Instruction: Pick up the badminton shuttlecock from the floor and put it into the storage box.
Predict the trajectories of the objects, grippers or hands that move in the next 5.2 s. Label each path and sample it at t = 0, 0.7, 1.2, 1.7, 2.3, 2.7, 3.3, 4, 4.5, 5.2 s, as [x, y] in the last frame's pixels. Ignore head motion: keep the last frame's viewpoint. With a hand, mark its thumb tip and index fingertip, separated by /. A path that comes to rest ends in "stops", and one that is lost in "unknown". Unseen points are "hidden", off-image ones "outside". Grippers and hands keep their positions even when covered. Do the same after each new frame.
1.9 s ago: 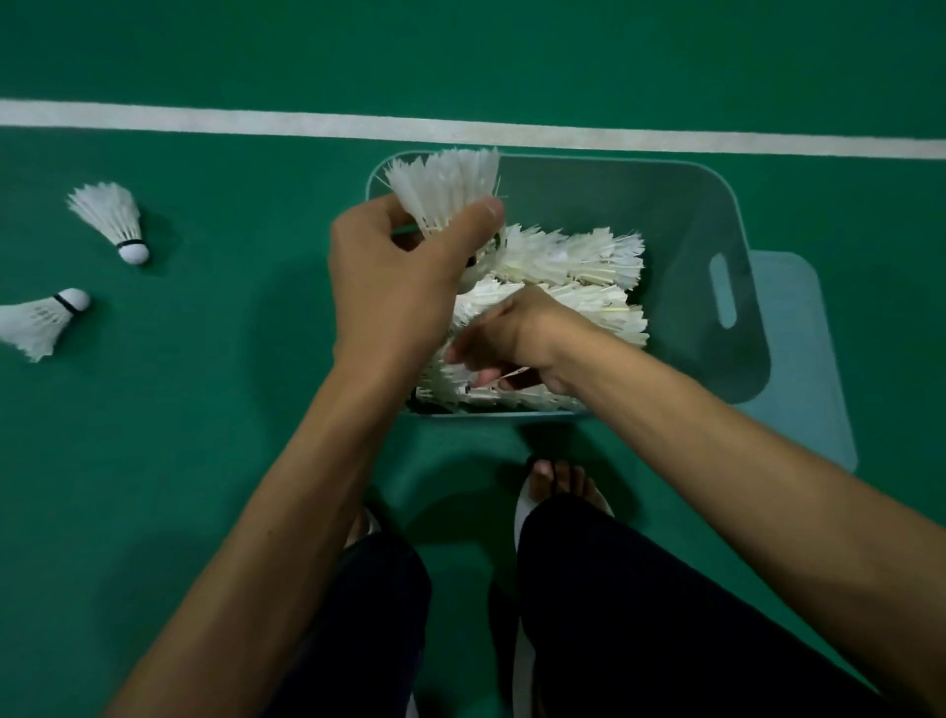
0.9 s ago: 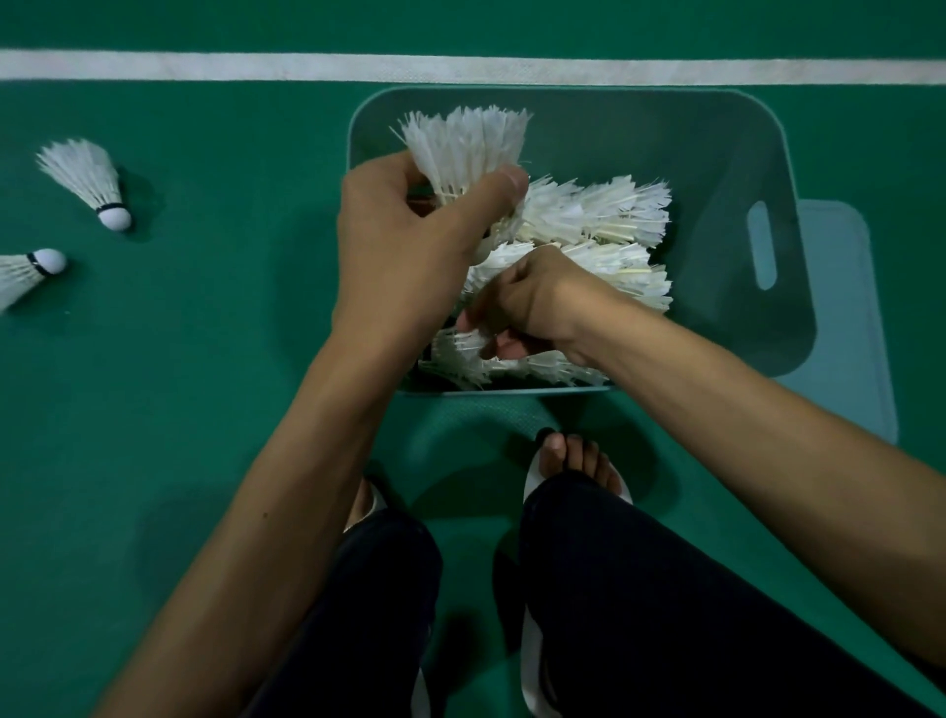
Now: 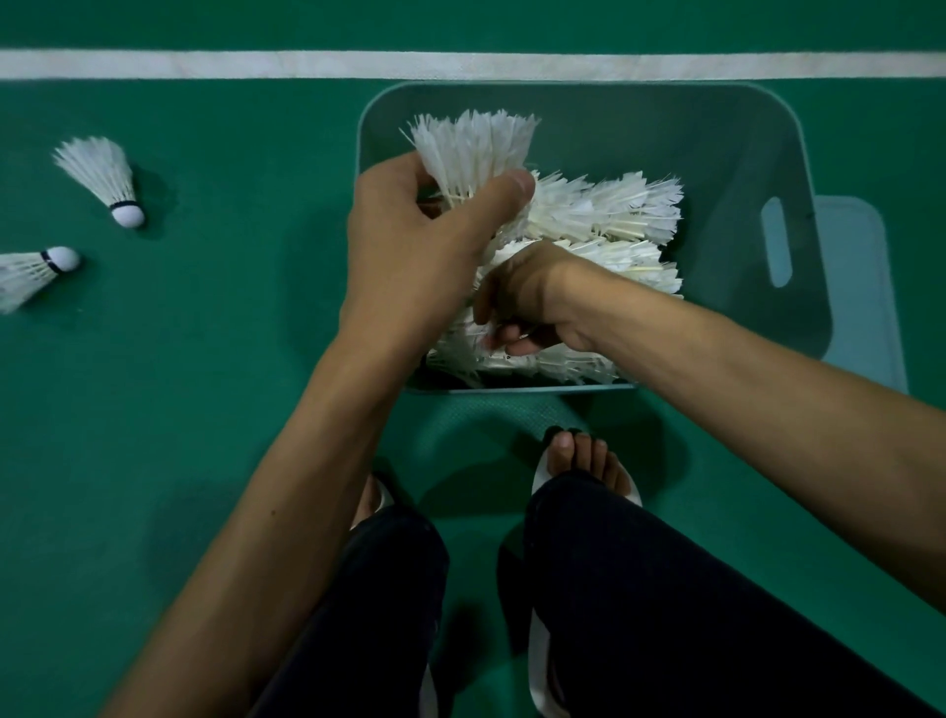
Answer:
bunch of white shuttlecocks: [471, 161] [464, 161] [502, 206] [478, 164] [446, 153] [460, 173] [511, 261] [504, 342] [514, 328] [521, 331]
white feather shuttlecock: [470, 342] [446, 340] stops
white feather shuttlecock: hidden hidden [517, 303] [521, 275] [511, 331] [492, 333] [478, 339] stops
left hand: [517, 181]/[500, 199] [511, 178]/[490, 199] [546, 226]/[512, 272] [522, 191]/[520, 215] [483, 159]/[464, 229] [496, 217]/[471, 223] [517, 297]/[489, 295] [447, 340]/[447, 325] [432, 303]/[438, 295] [434, 312]/[436, 300]
right hand: [515, 309]/[488, 322] [543, 277]/[519, 295] [549, 272]/[542, 235] [518, 283]/[545, 268] [530, 313]/[558, 327] [519, 321]/[513, 326] [519, 229]/[552, 257] [522, 322]/[531, 333] [550, 324]/[554, 326] [569, 326]/[563, 317]

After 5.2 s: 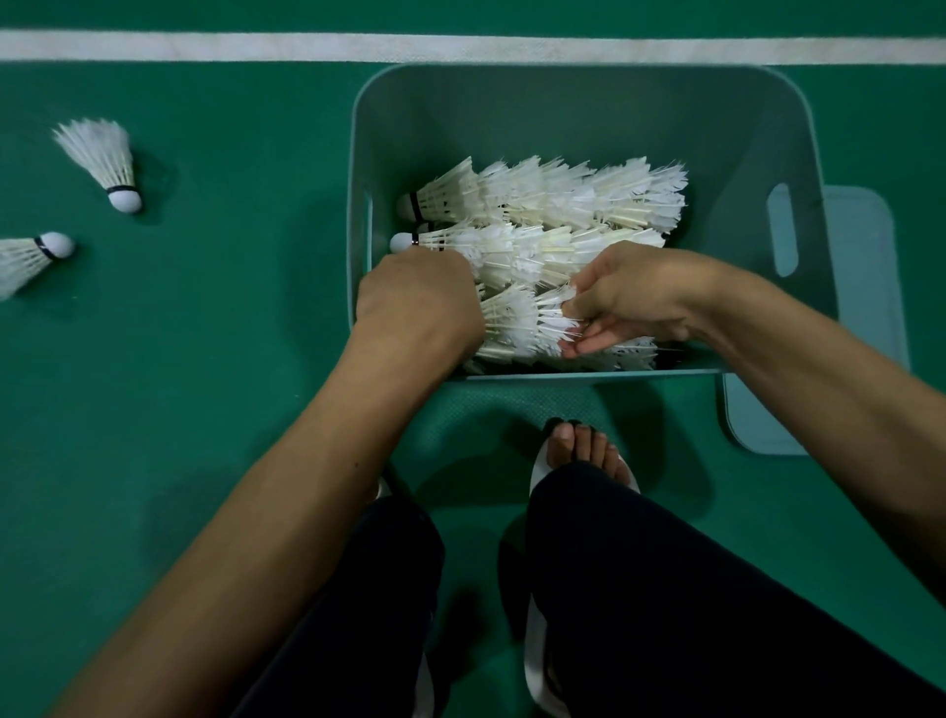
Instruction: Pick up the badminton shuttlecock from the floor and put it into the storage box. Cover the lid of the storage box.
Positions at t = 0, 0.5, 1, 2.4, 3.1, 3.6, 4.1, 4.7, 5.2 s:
white feather shuttlecock: [102, 163] [102, 163] [102, 163] outside [556, 318] [585, 345] hidden hidden hidden
white feather shuttlecock: [27, 259] [27, 259] [27, 259] [441, 62] [526, 200] [639, 258] [701, 289] [588, 328] [624, 331]
bunch of white shuttlecocks: [520, 320] [505, 319] stops
left hand: [432, 299]/[434, 288] [432, 307]/[432, 287] [354, 130]/[339, 132] [436, 46]/[425, 70] [517, 240]/[481, 207] [619, 304]/[597, 264] [632, 295]/[650, 262] [540, 297]/[574, 290] [668, 264]/[677, 207]
right hand: [569, 316]/[564, 306] [535, 311]/[563, 312] [394, 82]/[404, 121] outside [597, 298]/[594, 294] [668, 284]/[678, 255] [724, 277]/[736, 295] [610, 327]/[623, 324] [686, 254]/[705, 223]

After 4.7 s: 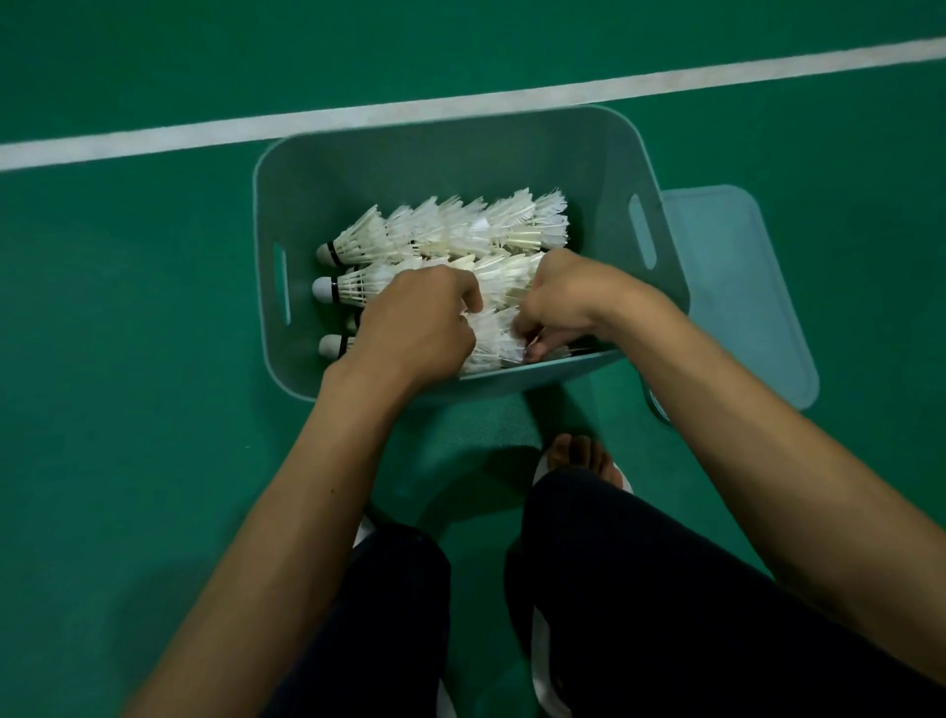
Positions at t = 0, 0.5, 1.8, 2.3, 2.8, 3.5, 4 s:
white feather shuttlecock: [495, 338] [522, 334] [522, 334] [522, 334] hidden hidden hidden
teal plastic box lid: [732, 296] [732, 296] [734, 327] [840, 260] [492, 270] [489, 263] [486, 255]
left hand: [450, 317]/[481, 307] [543, 271]/[542, 224] [740, 378]/[684, 308] [743, 286]/[739, 257] [280, 257]/[273, 229] [267, 261]/[263, 242] [358, 257]/[298, 175]
right hand: [518, 334]/[529, 329] [557, 261]/[572, 234] [783, 394]/[812, 431] [823, 366]/[803, 365] [664, 221]/[667, 199] [628, 155]/[628, 171] [556, 208]/[579, 122]

